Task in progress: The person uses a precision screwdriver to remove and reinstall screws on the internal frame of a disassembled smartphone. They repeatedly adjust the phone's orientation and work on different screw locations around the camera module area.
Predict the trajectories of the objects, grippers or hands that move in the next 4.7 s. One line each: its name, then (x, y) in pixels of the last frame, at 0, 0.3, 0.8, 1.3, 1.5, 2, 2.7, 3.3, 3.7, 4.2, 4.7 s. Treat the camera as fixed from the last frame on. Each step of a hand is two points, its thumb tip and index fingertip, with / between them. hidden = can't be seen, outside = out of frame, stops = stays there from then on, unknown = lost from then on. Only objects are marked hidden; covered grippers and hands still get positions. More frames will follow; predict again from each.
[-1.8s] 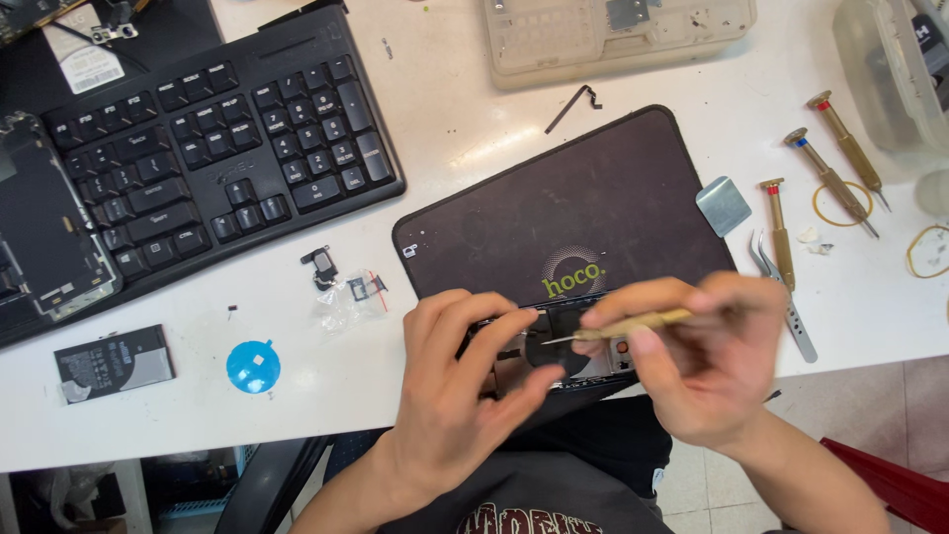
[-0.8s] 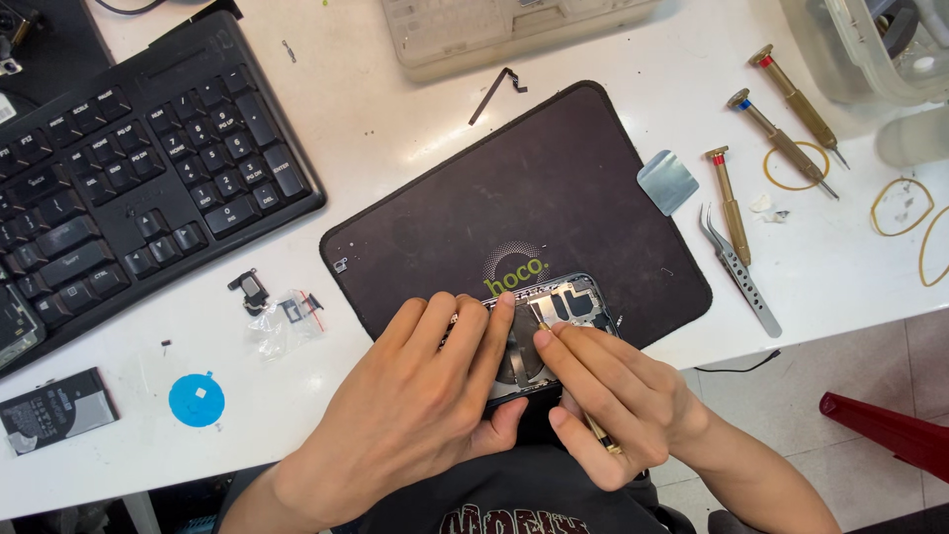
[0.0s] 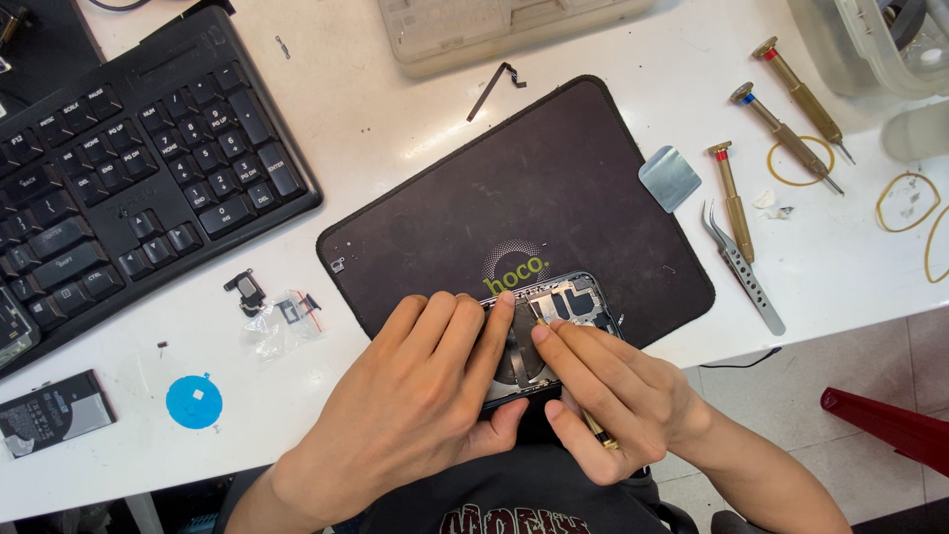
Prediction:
right hand: (552, 390)/(564, 394) (547, 390)/(562, 393) (542, 401)/(545, 382) (546, 396)/(544, 371) (545, 401)/(538, 372) (534, 393)/(530, 377) (536, 398)/(528, 376) (550, 387)/(547, 365) (542, 397)/(532, 359) (548, 400)/(532, 360) (541, 404)/(529, 353)

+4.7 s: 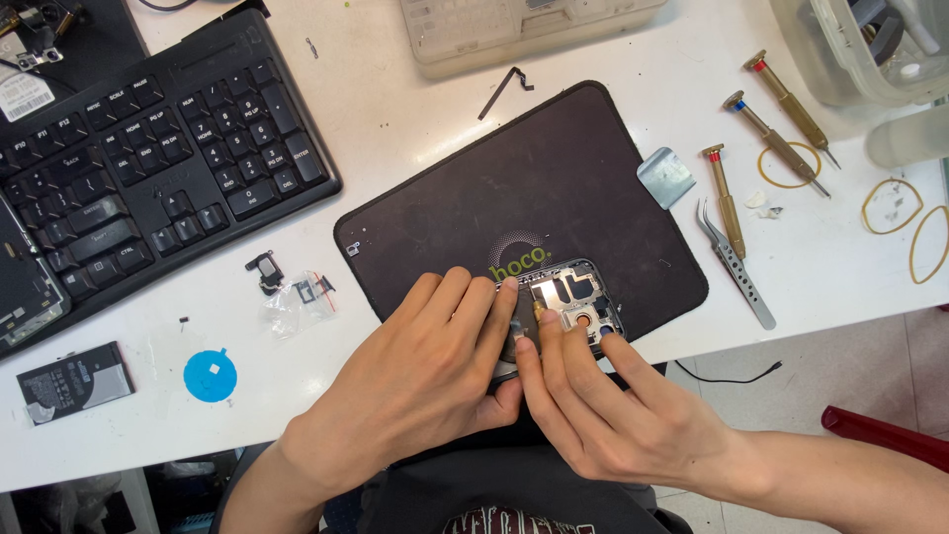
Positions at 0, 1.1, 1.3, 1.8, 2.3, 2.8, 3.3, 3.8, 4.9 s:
gold precision screwdriver with black-ringed cap: (560, 368) (559, 365) (558, 362) (556, 365) (642, 410) (635, 366) (631, 376) (640, 395) (647, 423)
disassembled smartphone frame: (528, 328) (527, 329) (527, 329) (527, 330) (519, 327) (534, 398) (528, 411) (534, 429) (541, 450)
left hand: (515, 377)/(495, 284) (522, 381)/(493, 286) (522, 382)/(493, 287) (515, 379)/(490, 288) (513, 387)/(504, 279) (513, 430)/(499, 378) (513, 454)/(494, 388) (513, 473)/(491, 422) (518, 495)/(505, 458)
right hand: (545, 382)/(535, 333) (549, 362)/(531, 334) (547, 366)/(531, 332) (540, 373)/(523, 337) (603, 476)/(591, 413) (593, 395)/(571, 358) (585, 394)/(559, 367) (598, 403)/(567, 375) (600, 425)/(558, 396)

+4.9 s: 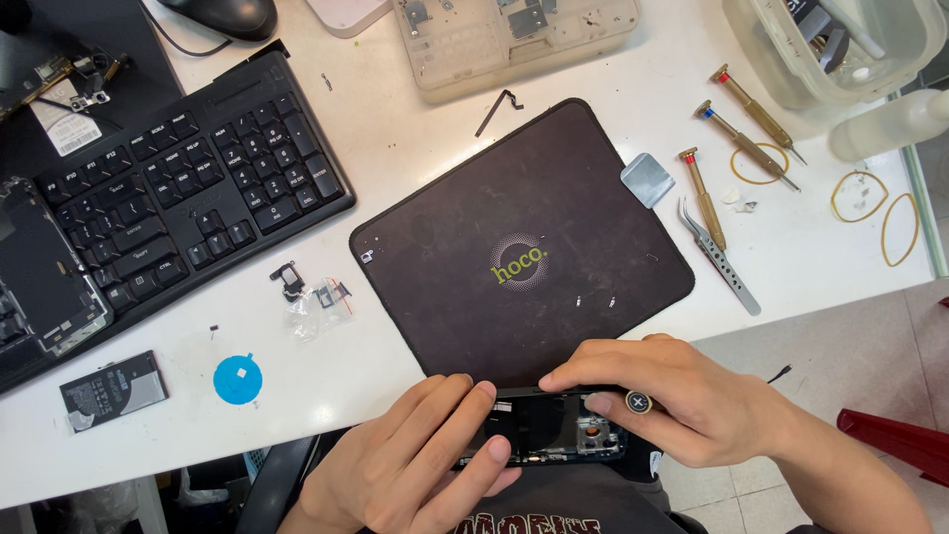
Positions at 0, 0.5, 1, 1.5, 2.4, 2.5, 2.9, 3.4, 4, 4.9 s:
gold precision screwdriver with black-ringed cap: (636, 399) (634, 383) (766, 260) (646, 206) (591, 276) (586, 275) (581, 277) (593, 286) (558, 349) (548, 350)
disassembled smartphone frame: (538, 427) (539, 425) (517, 367) (454, 336) (514, 309) (511, 307) (513, 306) (514, 306) (522, 312) (524, 313)
left hand: (519, 472)/(502, 426) (521, 474)/(504, 423) (504, 417)/(472, 332) (455, 386)/(403, 302) (518, 331)/(498, 311) (517, 331)/(500, 311) (512, 329)/(499, 313) (530, 350)/(498, 295) (516, 366)/(474, 284) (527, 369)/(476, 285)
right hand: (594, 406)/(553, 378) (596, 397)/(550, 378) (837, 197)/(736, 207) (624, 210)/(664, 152) (580, 287)/(624, 197) (573, 290)/(616, 202) (568, 293)/(605, 207) (586, 305)/(625, 237) (540, 348)/(548, 353) (529, 356)/(535, 350)

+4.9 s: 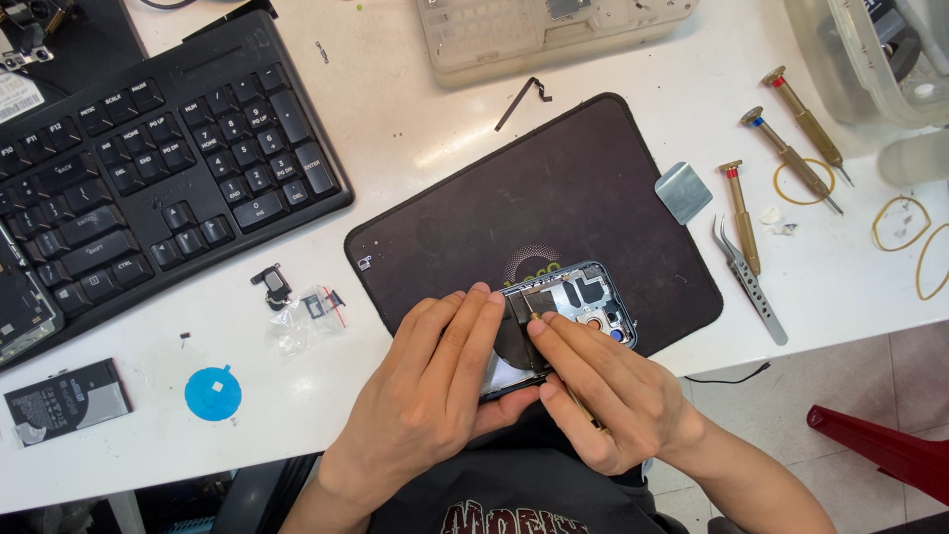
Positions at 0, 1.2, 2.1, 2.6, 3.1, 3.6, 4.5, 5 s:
gold precision screwdriver with black-ringed cap: (569, 375) (633, 330) (619, 334) (619, 335) (618, 333) (616, 338) (567, 372) (566, 370)
left hand: (542, 390)/(491, 298) (539, 370)/(522, 339) (524, 371)/(518, 353) (520, 372)/(518, 354) (522, 373)/(519, 355) (527, 376)/(521, 353) (533, 389)/(489, 309) (532, 387)/(489, 309)
right hand: (546, 379)/(557, 377) (662, 319)/(669, 264) (639, 325)/(643, 275) (638, 328)/(643, 278) (636, 328)/(641, 278) (637, 331)/(640, 282) (552, 370)/(560, 374) (548, 377)/(552, 368)

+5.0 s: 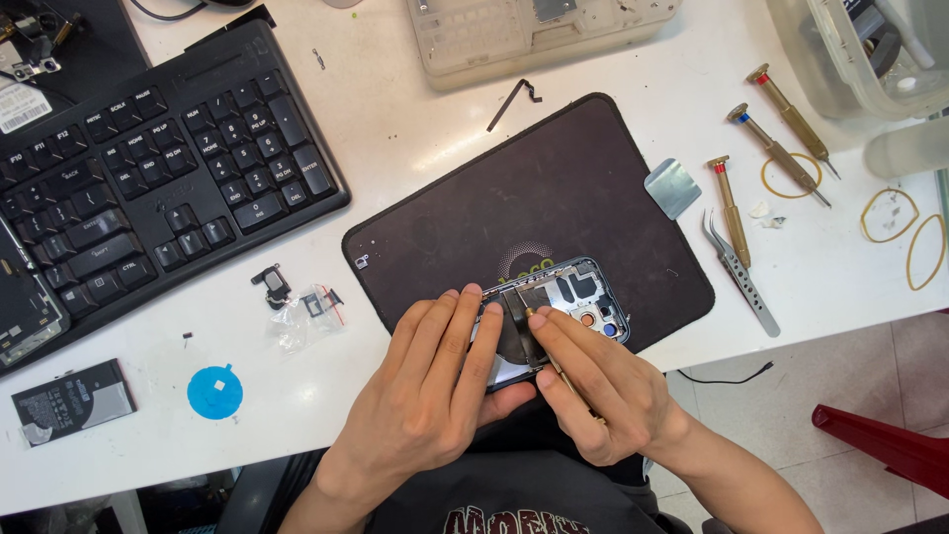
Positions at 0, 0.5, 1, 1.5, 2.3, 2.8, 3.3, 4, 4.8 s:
gold precision screwdriver with black-ringed cap: (564, 368) (557, 373) (710, 290) (632, 306) (623, 309) (620, 313) (584, 374) (563, 369) (559, 375)
left hand: (532, 386)/(488, 310) (534, 389)/(486, 309) (526, 389)/(487, 304) (548, 356)/(533, 333) (541, 353)/(531, 341) (544, 357)/(532, 335) (539, 390)/(504, 317) stops
right hand: (547, 375)/(550, 366) (538, 391)/(540, 368) (722, 281)/(759, 238) (624, 313)/(674, 230) (611, 315)/(657, 239) (607, 323)/(657, 248) (569, 379)/(600, 386) (550, 363)/(557, 369) (545, 371)/(549, 373)

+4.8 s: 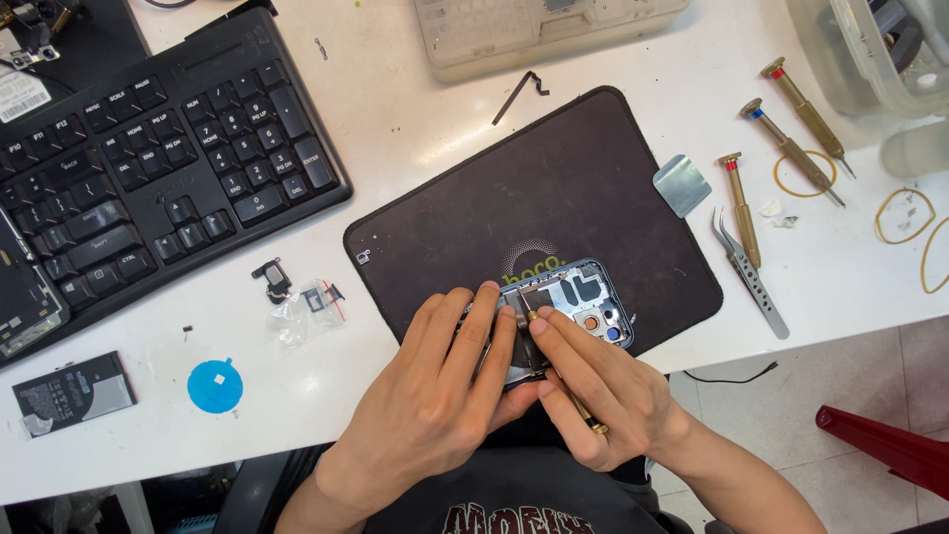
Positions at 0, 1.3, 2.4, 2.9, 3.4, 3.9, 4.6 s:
gold precision screwdriver with black-ringed cap: (562, 375) (561, 373) (544, 371) (544, 371) (539, 365) stops
disassembled smartphone frame: (538, 328) (545, 324) (517, 325) stops
left hand: (544, 389)/(500, 314) (539, 388)/(505, 310) (518, 386)/(484, 306) (520, 392)/(482, 308) (518, 387)/(483, 303) stops
right hand: (548, 371)/(552, 373) (543, 380)/(547, 367) (532, 362)/(521, 339) (529, 366)/(520, 337) (531, 380)/(518, 348) (524, 358)/(515, 333) (535, 382)/(511, 341)

